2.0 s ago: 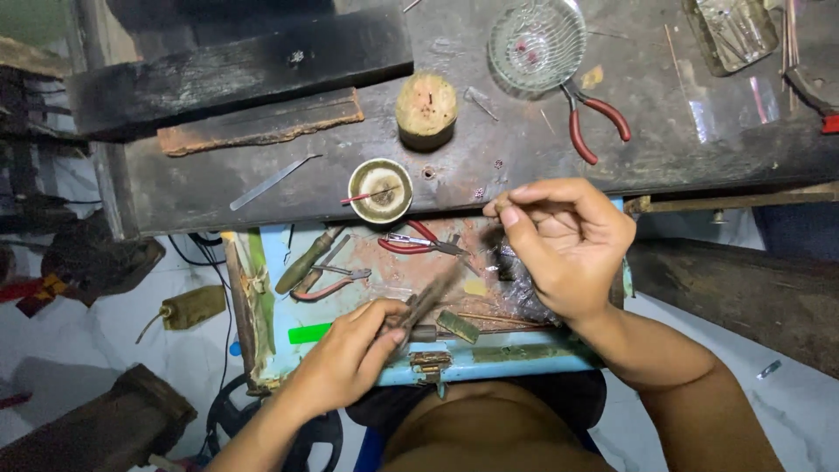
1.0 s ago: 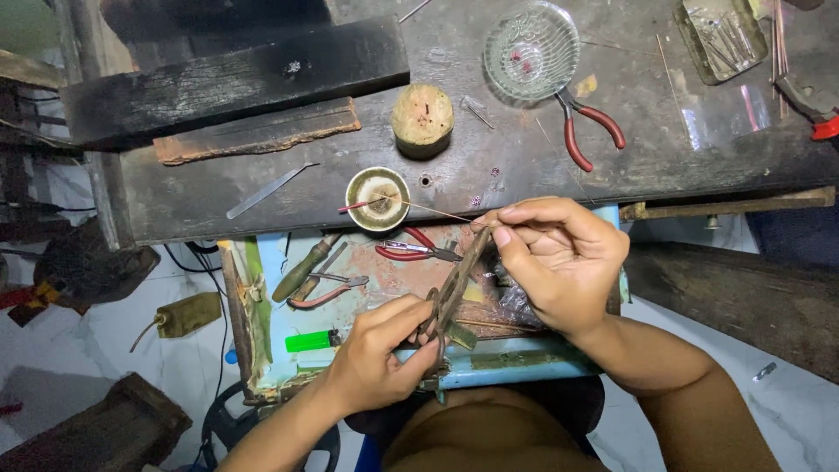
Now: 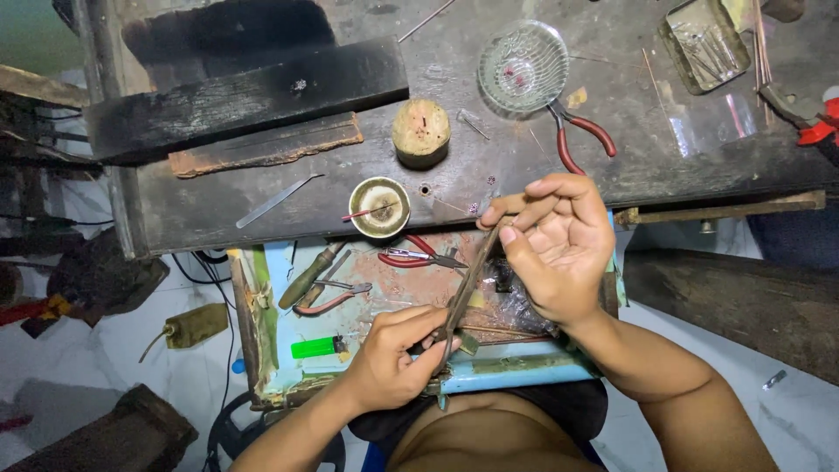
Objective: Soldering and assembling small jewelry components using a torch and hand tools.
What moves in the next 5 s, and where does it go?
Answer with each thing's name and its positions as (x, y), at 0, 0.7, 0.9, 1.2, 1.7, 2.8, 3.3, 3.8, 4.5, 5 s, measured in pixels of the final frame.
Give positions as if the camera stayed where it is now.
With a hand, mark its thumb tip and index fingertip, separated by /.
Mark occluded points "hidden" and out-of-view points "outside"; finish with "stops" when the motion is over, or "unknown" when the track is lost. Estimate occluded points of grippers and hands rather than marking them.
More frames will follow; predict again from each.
metal scissors: (463, 295) (462, 302) (431, 309) (388, 311) (333, 314) stops
thin copper wire: (452, 206) (488, 173) (497, 164) (510, 152) stops
tiny metal jewelry piece: (502, 222) (517, 205) (540, 183) (545, 190) (474, 243) (442, 267) (444, 273) (445, 277) (446, 270) (450, 262)
left hand: (458, 337)/(453, 337) (450, 342)/(448, 336) (409, 342)/(408, 329) (369, 339)/(358, 334) (397, 321)/(393, 308) (429, 269)/(440, 259) (433, 273)/(442, 269) (434, 275)/(443, 270) (437, 269)/(447, 262) (439, 259)/(454, 254)
right hand: (507, 223)/(533, 196) (526, 203)/(547, 166) (549, 183)/(546, 171) (548, 195)/(550, 183) (476, 251)/(488, 229) (448, 271)/(459, 259) (441, 276)/(455, 268) (446, 279)/(455, 271) (449, 271)/(459, 270) (448, 268)/(461, 262)

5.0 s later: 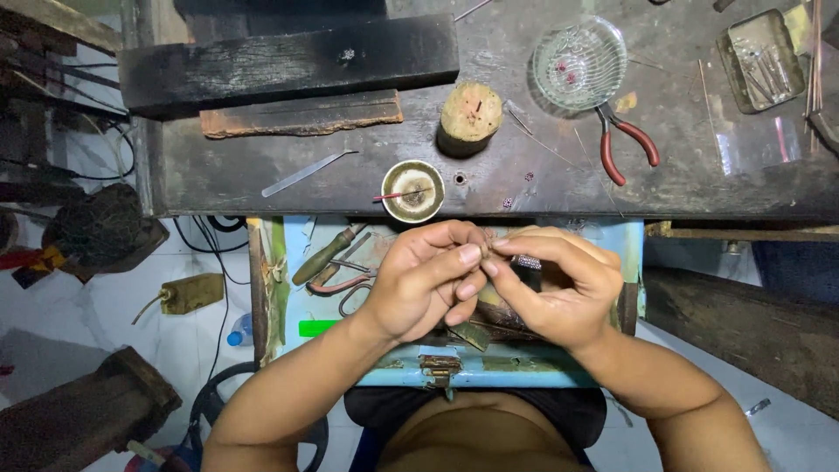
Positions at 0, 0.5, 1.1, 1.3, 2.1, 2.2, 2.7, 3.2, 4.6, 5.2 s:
tiny metal jewelry piece: (486, 254) (485, 262) (486, 268) (486, 269) (483, 245) (482, 244) (473, 236) (476, 238) (479, 245) (482, 250)
small jewelry setting with red stones: (507, 203) (507, 203) (507, 203) (507, 203) (507, 203) (507, 203) (507, 203) (507, 203) (487, 239) (493, 243)
left hand: (473, 250)/(488, 247) (475, 252)/(489, 257) (478, 260)/(491, 266) (478, 261)/(492, 265) (474, 256)/(483, 249) (473, 253)/(481, 248) (463, 238)/(471, 235) (467, 239)/(474, 238) (471, 246)/(479, 247) (474, 250)/(482, 253)
right hand: (486, 260)/(501, 255) (481, 262)/(498, 263) (482, 274)/(494, 274) (485, 272)/(495, 276) (487, 249)/(495, 242) (487, 248)/(495, 235) (560, 188)/(562, 165) (532, 184)/(527, 172) (488, 242)/(493, 227) (493, 247)/(501, 236)

